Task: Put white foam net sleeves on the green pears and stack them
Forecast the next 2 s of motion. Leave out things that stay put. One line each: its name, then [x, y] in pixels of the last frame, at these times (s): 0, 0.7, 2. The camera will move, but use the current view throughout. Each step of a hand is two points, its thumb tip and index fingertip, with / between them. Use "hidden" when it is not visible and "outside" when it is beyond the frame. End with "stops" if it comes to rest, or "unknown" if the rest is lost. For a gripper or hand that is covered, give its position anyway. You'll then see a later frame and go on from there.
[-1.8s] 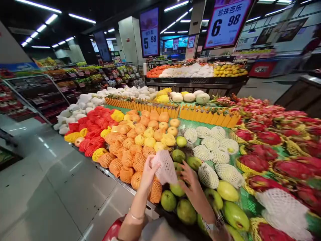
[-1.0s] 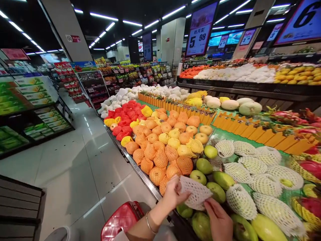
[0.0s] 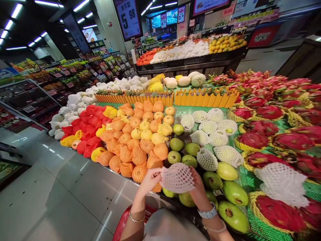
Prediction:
left hand: [166, 174]/[168, 180] [167, 179]/[175, 175] [173, 179]/[172, 174]
right hand: [188, 174]/[186, 168] [181, 181]/[180, 165] [177, 182]/[176, 169]

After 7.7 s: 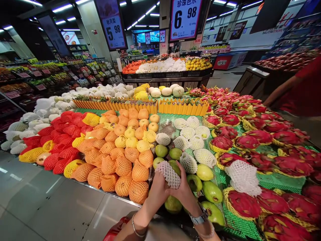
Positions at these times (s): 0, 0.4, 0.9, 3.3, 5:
white foam net sleeve: [169, 174] [167, 174] [167, 175] [160, 177] [169, 181]
green pear: [173, 171] [169, 177] [169, 180] [166, 176] [169, 181]
left hand: [171, 183]/[171, 166] [173, 183]/[166, 167] [173, 187]/[170, 175] [156, 175]/[158, 169] [154, 172]/[162, 166]
right hand: [165, 186]/[175, 162] [172, 181]/[171, 165] [175, 182]/[170, 171] [178, 173]/[177, 173] [169, 184]/[182, 170]

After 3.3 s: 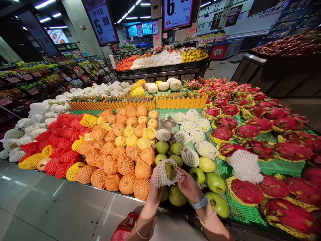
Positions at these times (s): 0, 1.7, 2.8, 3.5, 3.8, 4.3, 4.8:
white foam net sleeve: [163, 173] [172, 176] [191, 174] [170, 123] [170, 122] [171, 125] [174, 127]
green pear: [169, 172] [172, 176] [190, 174] [170, 123] [170, 122] [171, 125] [174, 127]
white foam net sleeve: hidden hidden hidden [248, 163] [248, 163] [246, 161] [184, 171]
left hand: [159, 172]/[161, 165] [157, 168]/[165, 162] [189, 188]/[182, 163] [171, 128]/[169, 119] [170, 126]/[171, 119] [174, 133]/[176, 125] [174, 171]/[173, 163]
right hand: [180, 168]/[180, 167] [172, 179]/[184, 164] unknown

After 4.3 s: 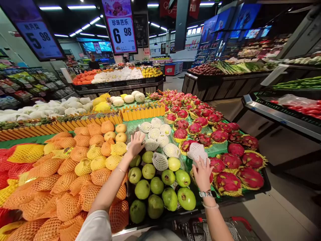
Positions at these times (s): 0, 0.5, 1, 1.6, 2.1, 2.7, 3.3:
white foam net sleeve: [197, 153] [154, 180] [145, 186] [150, 189] [148, 193] [152, 200] [151, 202]
left hand: [144, 144]/[144, 135] [147, 183]/[146, 175] [135, 186]/[135, 186] [138, 194]/[142, 199] [141, 200]/[141, 206] [149, 207]/[153, 196] [151, 208]/[154, 211]

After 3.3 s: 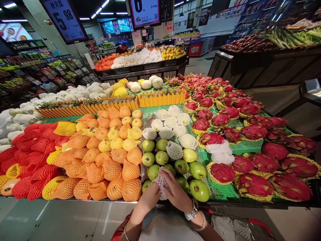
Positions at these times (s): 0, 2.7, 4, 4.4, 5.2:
white foam net sleeve: [161, 185] [139, 176] hidden [158, 175] [161, 180]
green pear: [162, 158] [160, 159] [174, 167] [175, 173] [171, 180]
left hand: [161, 190]/[163, 192] [142, 180]/[137, 170] unknown
right hand: [163, 186]/[158, 172] [162, 168]/[154, 155] [177, 169]/[176, 155] [177, 171]/[173, 155] [170, 166]/[164, 156]

